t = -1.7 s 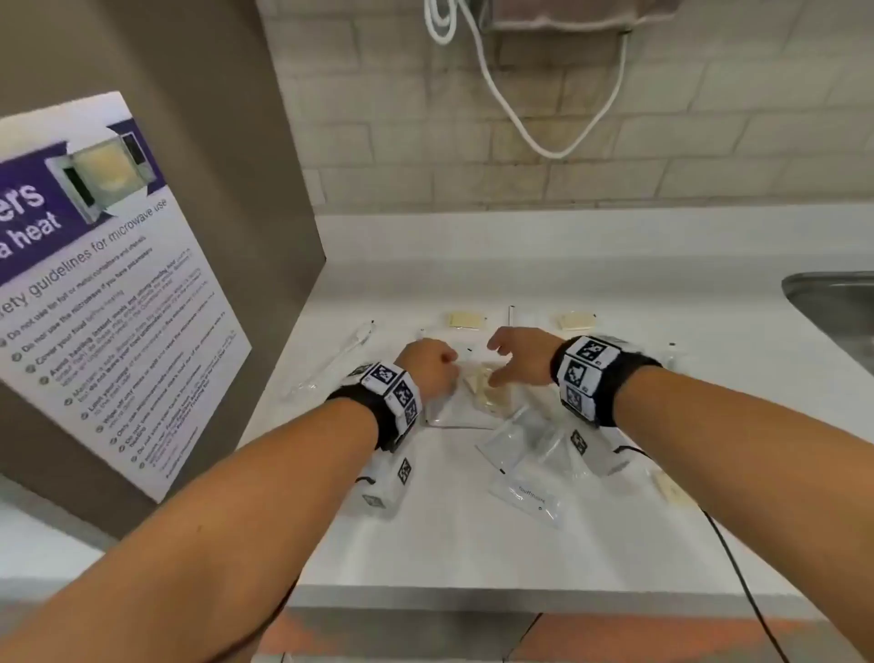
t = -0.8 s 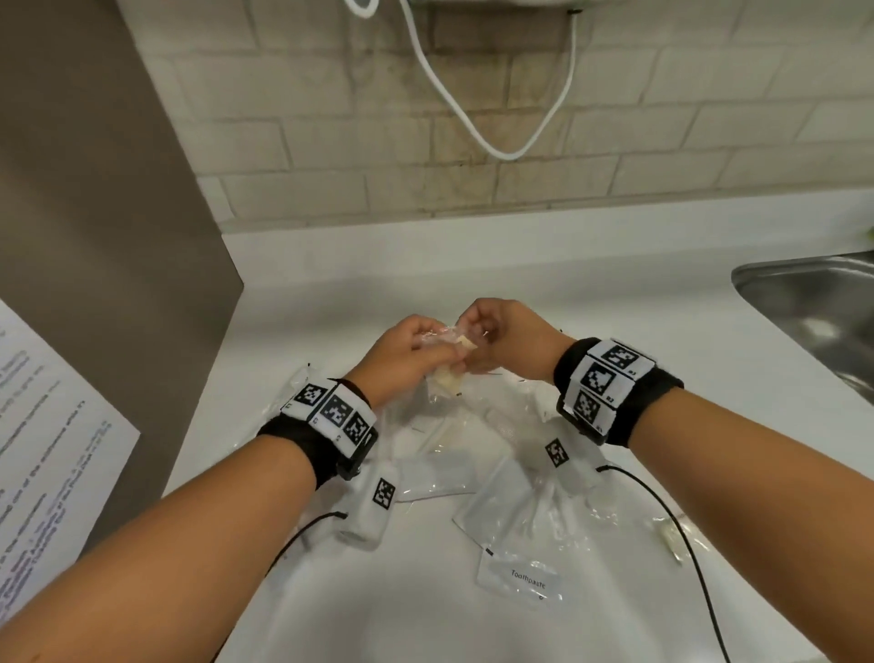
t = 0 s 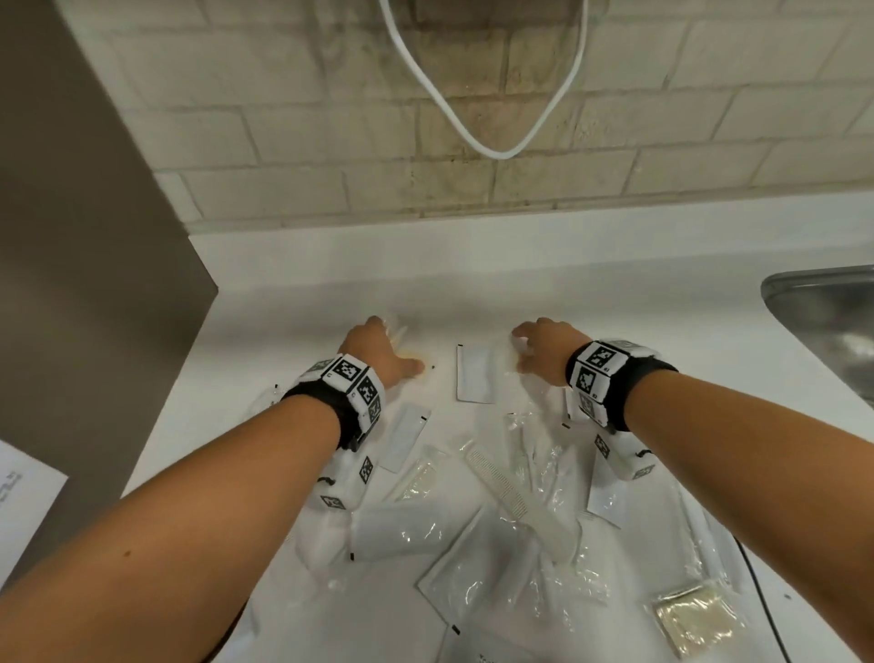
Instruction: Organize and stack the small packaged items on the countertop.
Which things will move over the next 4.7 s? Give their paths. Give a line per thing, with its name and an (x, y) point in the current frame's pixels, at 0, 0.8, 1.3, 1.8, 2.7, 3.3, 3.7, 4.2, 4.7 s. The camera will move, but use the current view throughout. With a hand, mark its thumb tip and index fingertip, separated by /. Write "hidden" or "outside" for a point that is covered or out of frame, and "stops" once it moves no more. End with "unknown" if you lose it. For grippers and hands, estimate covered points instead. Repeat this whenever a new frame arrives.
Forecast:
stack of wrapped cream soap bars: (397, 342) (486, 369) (574, 427) (594, 456) (610, 496) (527, 393) (458, 308) (444, 282) (433, 316)
wrapped cream soap bar: (523, 350) (524, 410) (614, 517) (671, 535) hidden hidden hidden hidden hidden
wrapped cream soap bar: (696, 618) (696, 618) (696, 618) (696, 618) (681, 595) hidden hidden hidden hidden
left hand: (426, 364)/(382, 329) (516, 420)/(505, 378) (614, 468)/(595, 437) (674, 460)/(618, 450) (646, 513)/(615, 463) (569, 380)/(539, 360) (474, 266)/(468, 276) (456, 285)/(450, 258) (422, 329)/(432, 295)
right hand: (521, 363)/(515, 335) (512, 381)/(521, 376) (625, 487)/(621, 461) (692, 506)/(698, 479) (694, 629)/(689, 589) (533, 389)/(526, 362) (462, 324)/(445, 317) (442, 308)/(451, 284) (426, 341)/(428, 318)

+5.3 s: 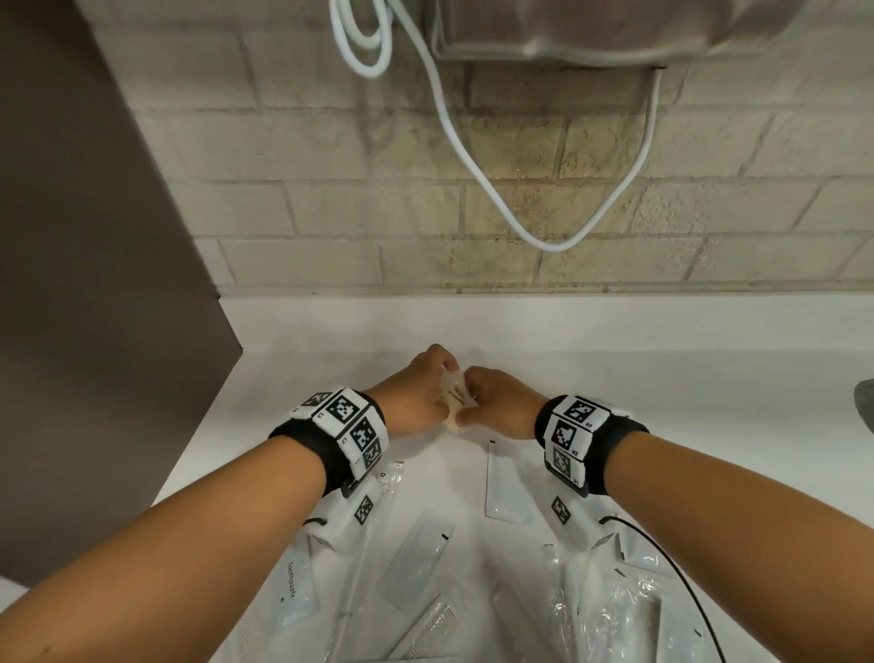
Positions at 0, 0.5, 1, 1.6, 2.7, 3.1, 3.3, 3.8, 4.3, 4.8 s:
stack of wrapped cream soap bars: (456, 398) (463, 417) (462, 417) (463, 421) (466, 362) stops
stack of white sachets: (417, 559) (417, 559) (417, 559) (417, 559) (417, 559) (417, 559) (417, 559) (417, 559) (417, 559) (431, 544)
white sachet: (509, 483) (509, 483) (509, 483) (509, 483) (509, 483) (509, 483) (509, 483) (509, 483) (509, 483) (491, 522)
left hand: (444, 404)/(453, 373) (450, 430)/(457, 391) (445, 427)/(447, 403) (443, 428)/(444, 406) (451, 359)/(431, 355) (461, 385)/(436, 348) (458, 381)/(438, 348) (458, 378)/(438, 347) (454, 386)/(431, 341) (427, 581)/(405, 570)
right hand: (457, 418)/(460, 400) (470, 429)/(461, 397) (479, 424)/(465, 400) (479, 425)/(463, 405) (472, 365)/(492, 371) (481, 381)/(497, 364) (481, 377)/(495, 363) (485, 373)/(500, 362) (488, 396)/(504, 373) (505, 556)/(516, 548)

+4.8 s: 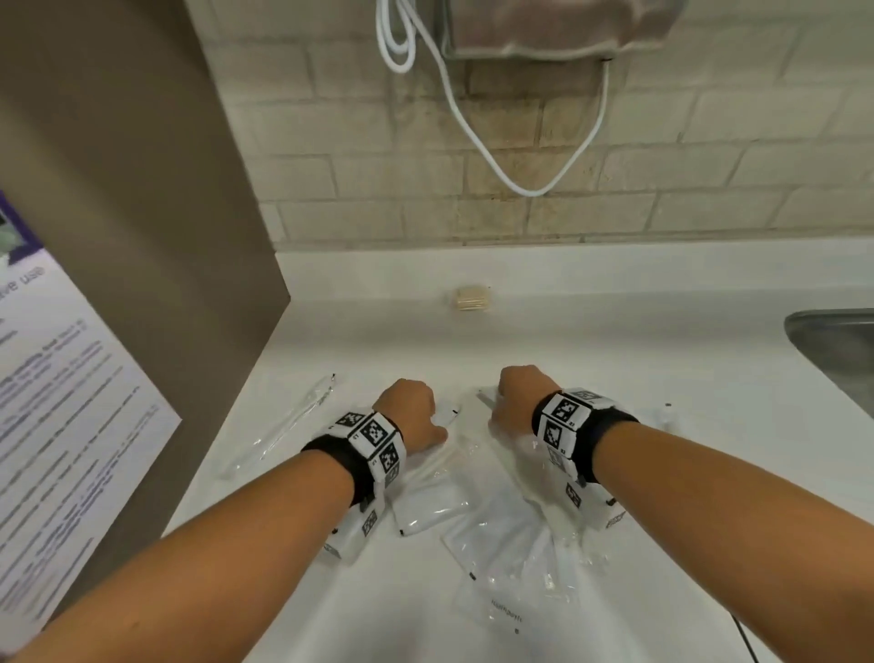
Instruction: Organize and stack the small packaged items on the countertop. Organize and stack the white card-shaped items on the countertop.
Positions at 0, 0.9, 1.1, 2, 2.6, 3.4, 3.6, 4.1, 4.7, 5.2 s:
stack of white sachets: (445, 416) (445, 452) (448, 453) (452, 422) (495, 415) (547, 414) (527, 400) (476, 380) (358, 355) (311, 375)
white sachet: (489, 399) (488, 447) (488, 494) (485, 408) (539, 418) hidden hidden hidden hidden hidden
white sachet: (613, 414) (613, 414) (613, 414) hidden hidden hidden (615, 414) (591, 408) (394, 337) hidden
left hand: (443, 432)/(427, 426) (450, 481)/(435, 459) (434, 535)/(428, 480) (434, 411)/(447, 416) (486, 414)/(499, 385) (547, 405)/(551, 387) (526, 386)/(535, 357) (473, 373)/(476, 360) (332, 346)/(343, 339) (270, 383)/(265, 368)
right hand: (499, 414)/(507, 410) (486, 474)/(493, 452) (511, 558)/(483, 495) (494, 413)/(498, 415) (515, 459)/(531, 411) (586, 440)/(596, 404) (658, 426)/(641, 404) (616, 428)/(613, 415) (406, 346)/(388, 329) (303, 390)/(309, 356)

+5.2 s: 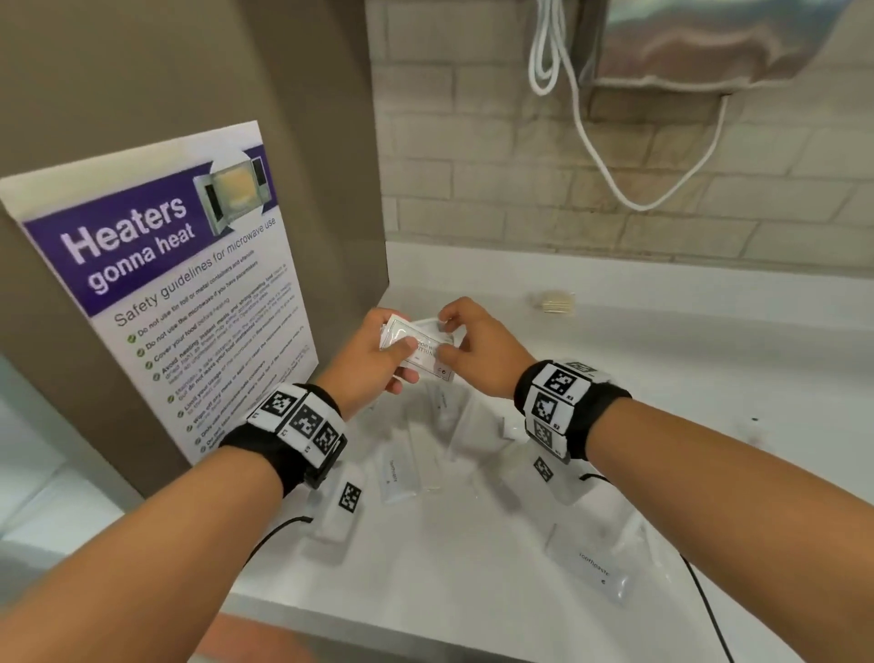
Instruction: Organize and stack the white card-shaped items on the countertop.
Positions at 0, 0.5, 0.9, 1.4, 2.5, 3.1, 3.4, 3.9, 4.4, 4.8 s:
stack of white sachets: (418, 346) (397, 352) (413, 344) (440, 351) (524, 354) (608, 338) (621, 321) (571, 336) (534, 416) (568, 409)
comb in clear wrapper: (610, 430) (610, 430) (610, 430) (610, 430) (610, 430) (610, 430) (610, 430) (610, 430) (657, 432) (726, 462)
left hand: (412, 335)/(408, 323) (386, 341)/(377, 317) (435, 367)/(421, 332) (461, 360)/(434, 321) (522, 346)/(525, 327) (617, 317)/(615, 303) (669, 313)/(672, 306) (594, 355)/(589, 357) (531, 454)/(516, 434) (576, 445)/(575, 442)
right hand: (436, 346)/(439, 320) (414, 401)/(431, 315) (405, 393)/(417, 352) (425, 395)/(415, 368) (511, 370)/(505, 365) (603, 365)/(591, 339) (620, 357)/(604, 330) (670, 420)/(695, 438) (675, 489)/(687, 455) (708, 469)/(706, 491)

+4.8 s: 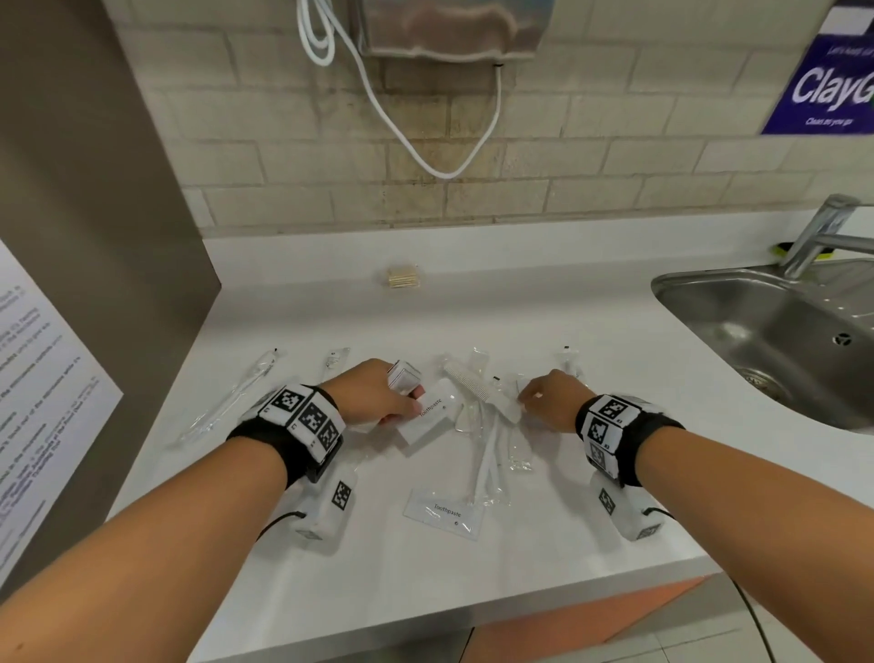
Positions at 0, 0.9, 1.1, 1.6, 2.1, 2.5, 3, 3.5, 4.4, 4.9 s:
stack of white sachets: (404, 377) (387, 400) (379, 393) (374, 382) (419, 372) (471, 373) (464, 361) (422, 362) (314, 368) (300, 372)
white sachet: hidden hidden hidden hidden hidden (624, 433) (564, 336) (503, 326) (345, 357) (307, 371)
left hand: (417, 408)/(414, 406) (408, 423)/(394, 416) (404, 410)/(392, 406) (402, 392)/(394, 398) (447, 382)/(437, 389) (497, 385)/(487, 392) (487, 360)/(473, 382) (452, 338)/(448, 366) (308, 296)/(360, 338) (288, 301)/(337, 346)
right hand: (531, 398)/(534, 416) (543, 415)/(556, 423) (535, 432)/(549, 425) (490, 387)/(494, 381) (502, 393)/(510, 400) (611, 445)/(636, 445) (581, 364)/(590, 357) (498, 347)/(510, 333) (346, 366)/(358, 295) (302, 359)/(300, 317)

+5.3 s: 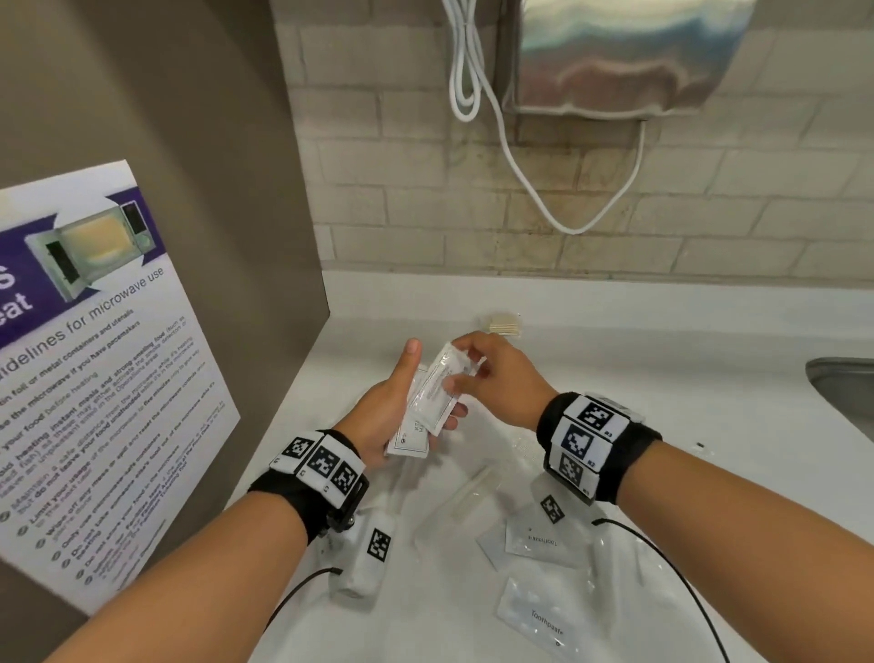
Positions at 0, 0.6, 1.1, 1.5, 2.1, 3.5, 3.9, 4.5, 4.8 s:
stack of white sachets: (412, 421) (404, 353) (429, 341) (483, 345) (506, 362) (428, 332) (430, 322) (432, 319) (437, 318)
left hand: (416, 339)/(463, 379) (421, 321)/(432, 330) (440, 307)/(453, 312) (471, 341)/(469, 326) (490, 375)/(500, 325) (420, 333)/(397, 320) (426, 318)/(405, 311) (426, 334)/(421, 322) (428, 333)/(426, 323)
right hand: (444, 378)/(448, 350) (425, 346)/(426, 361) (436, 355)/(425, 355) (495, 354)/(488, 350) (526, 367)/(514, 354) (442, 324)/(448, 311) (448, 317)/(459, 303) (450, 332)/(461, 317) (455, 328)/(461, 321)

